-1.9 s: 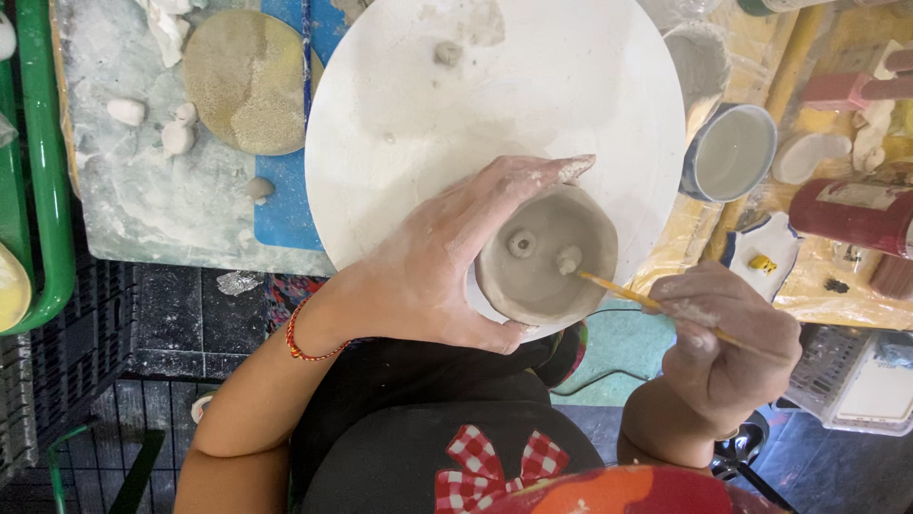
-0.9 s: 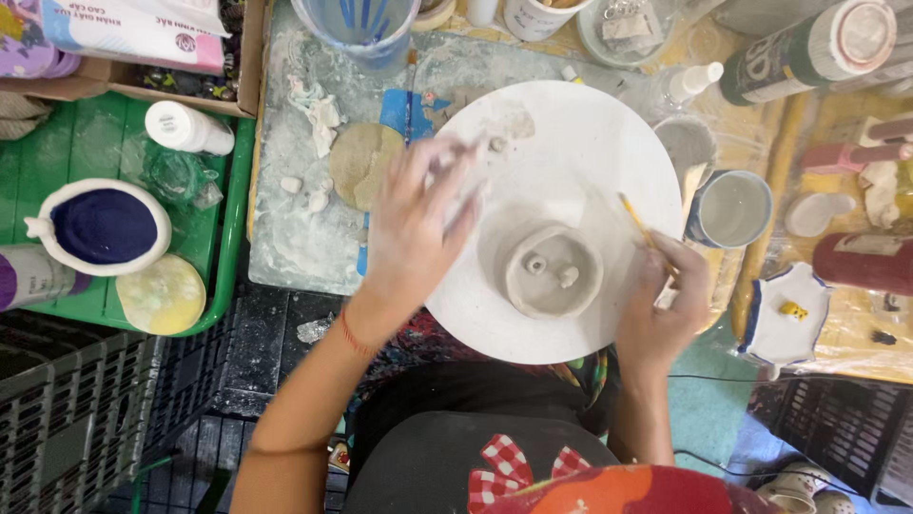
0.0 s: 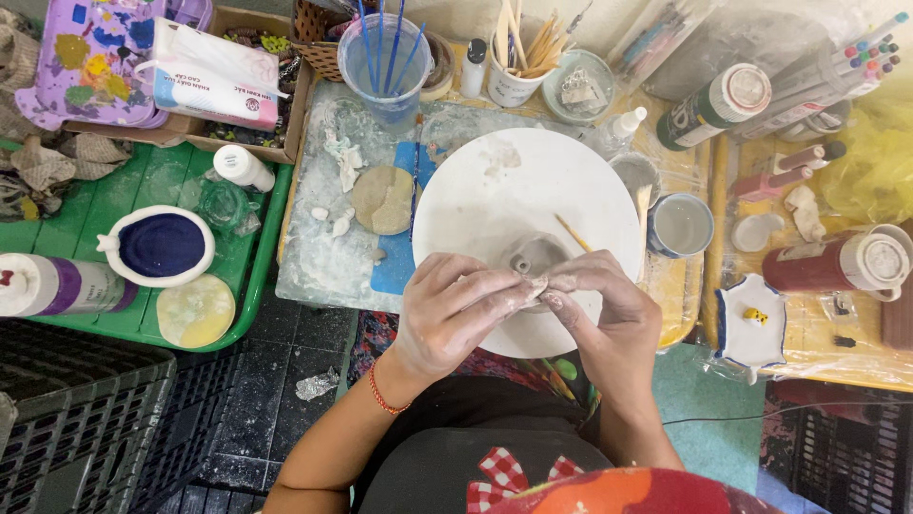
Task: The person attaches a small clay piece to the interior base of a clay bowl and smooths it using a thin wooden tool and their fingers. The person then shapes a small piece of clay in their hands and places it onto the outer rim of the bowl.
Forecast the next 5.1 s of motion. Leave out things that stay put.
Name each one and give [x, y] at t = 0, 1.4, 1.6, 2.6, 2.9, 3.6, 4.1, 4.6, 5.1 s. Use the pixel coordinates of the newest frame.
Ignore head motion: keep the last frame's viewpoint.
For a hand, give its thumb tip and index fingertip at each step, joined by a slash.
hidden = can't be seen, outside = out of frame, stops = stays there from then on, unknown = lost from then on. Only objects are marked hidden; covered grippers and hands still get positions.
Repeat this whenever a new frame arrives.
small clay lump: [539, 284] [493, 235] [491, 230] [481, 209] stops
tiny clay piece: hidden [570, 304] [584, 310] [585, 351] [596, 369] [605, 387] [577, 365] [603, 369] [637, 381]
left hand: [517, 306]/[523, 287] [489, 247]/[488, 235] [479, 227]/[478, 215] [569, 362]/[583, 355] [580, 385]/[593, 374] [583, 391]/[587, 380] [564, 363]/[568, 354] [586, 375]/[593, 369] [619, 386]/[624, 382]
right hand: [543, 300]/[554, 284] [577, 315]/[598, 305] [596, 317]/[620, 294] [576, 354]/[606, 344] [586, 375]/[613, 366] [594, 395]/[617, 379] [622, 388]/[638, 371] [610, 377]/[634, 371] [639, 390]/[655, 388]

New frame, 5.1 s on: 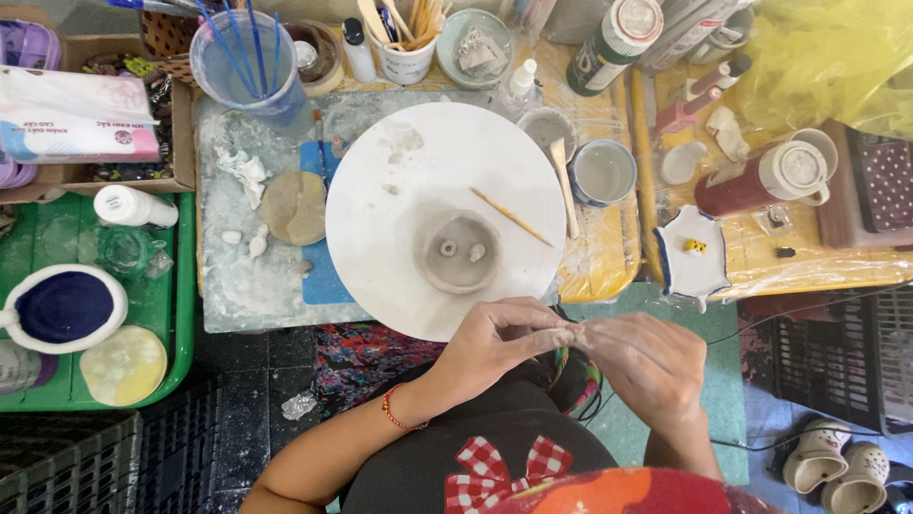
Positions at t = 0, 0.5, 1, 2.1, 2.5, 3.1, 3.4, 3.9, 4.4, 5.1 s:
tiny clay piece: [576, 333] hidden hidden [571, 322] [562, 347] [560, 337] [563, 346] [567, 356] [572, 374] [549, 298]
left hand: [559, 342]/[569, 337] [561, 357]/[591, 334] [549, 347]/[571, 329] [555, 331]/[565, 319] [543, 357]/[550, 342] [551, 352]/[563, 332] [555, 359]/[568, 343] [550, 367]/[556, 350] [553, 378]/[559, 361] [530, 350]/[524, 338]
right hand: [578, 341]/[589, 336] [612, 180]/[618, 173] [613, 178]/[622, 169] [557, 325]/[595, 330] [554, 369]/[584, 347] [560, 358]/[581, 340] [566, 354]/[588, 345] [567, 377]/[587, 361] [565, 392]/[593, 375] [549, 307]/[563, 300]

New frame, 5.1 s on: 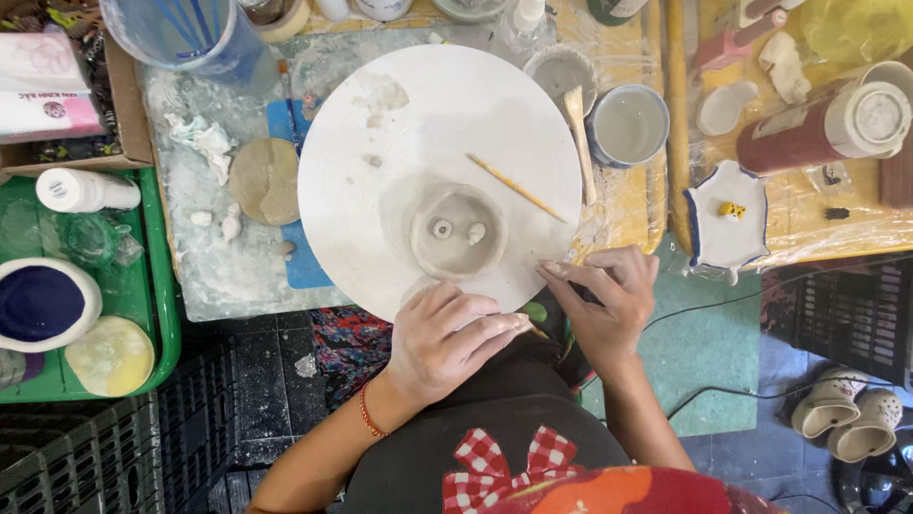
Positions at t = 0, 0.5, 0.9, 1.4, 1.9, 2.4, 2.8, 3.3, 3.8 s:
white round turntable: [439, 186] [436, 180] [427, 181] [413, 176] [416, 173] [416, 173] [439, 172] stops
tiny clay piece: [542, 266] [523, 267] [485, 283] [441, 285] [409, 291] [419, 285] [425, 289] stops
left hand: [519, 330]/[512, 320] [385, 244]/[368, 223] [357, 268]/[328, 246] [354, 284]/[340, 282] [395, 308]/[373, 280] [386, 303]/[365, 265] [401, 303]/[327, 260] [416, 321]/[396, 294] [424, 320]/[403, 302]
right hand: [543, 273]/[559, 267] [529, 275]/[545, 262] [495, 289]/[507, 275] [460, 290]/[460, 277] [434, 302]/[420, 293] [448, 321]/[437, 290] [451, 331]/[447, 297] [467, 313]/[473, 281] [507, 286]/[518, 271]

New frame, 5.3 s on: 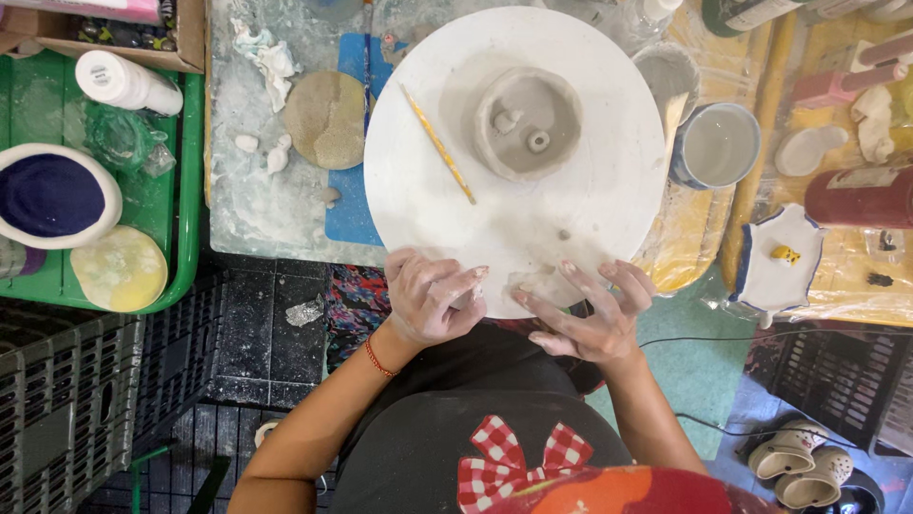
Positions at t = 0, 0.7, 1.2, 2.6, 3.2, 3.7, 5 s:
thin wooden tool: [438, 144] [438, 144] [438, 144] [468, 183] [576, 272] [574, 320] [582, 321]
tiny clay piece: [516, 291] [524, 289] [521, 289] [484, 283] stops
left hand: [476, 285]/[479, 273] [474, 281]/[475, 274] [485, 288]/[480, 269] [448, 224]/[407, 171] [489, 279]/[480, 222] [476, 234]/[486, 201] [485, 248]/[503, 211]
right hand: [522, 338]/[527, 304] [537, 342]/[542, 297] [525, 349]/[531, 312] [545, 280]/[574, 270] [575, 267]/[581, 265] [579, 314]/[587, 306] [597, 319]/[606, 318]

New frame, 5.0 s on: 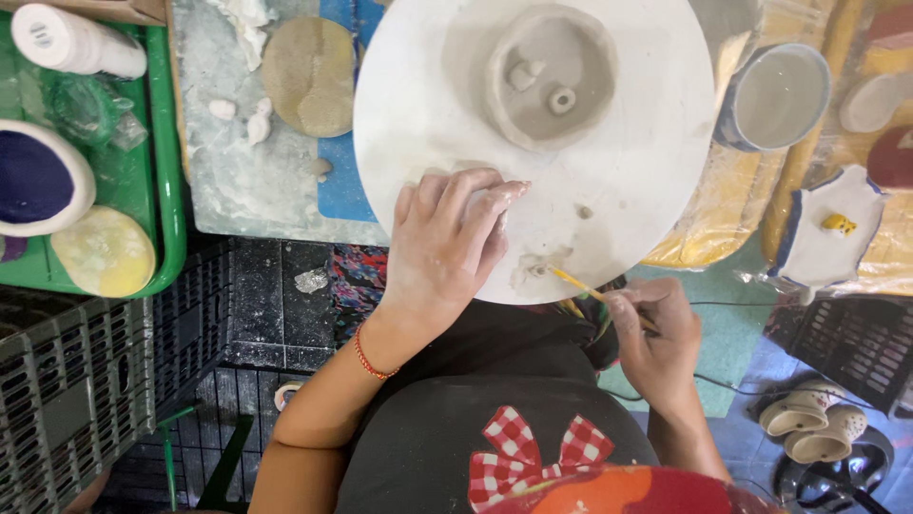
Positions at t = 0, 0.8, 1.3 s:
left hand: [496, 226]/[517, 185] [512, 229]/[536, 191] [512, 227]/[536, 191]

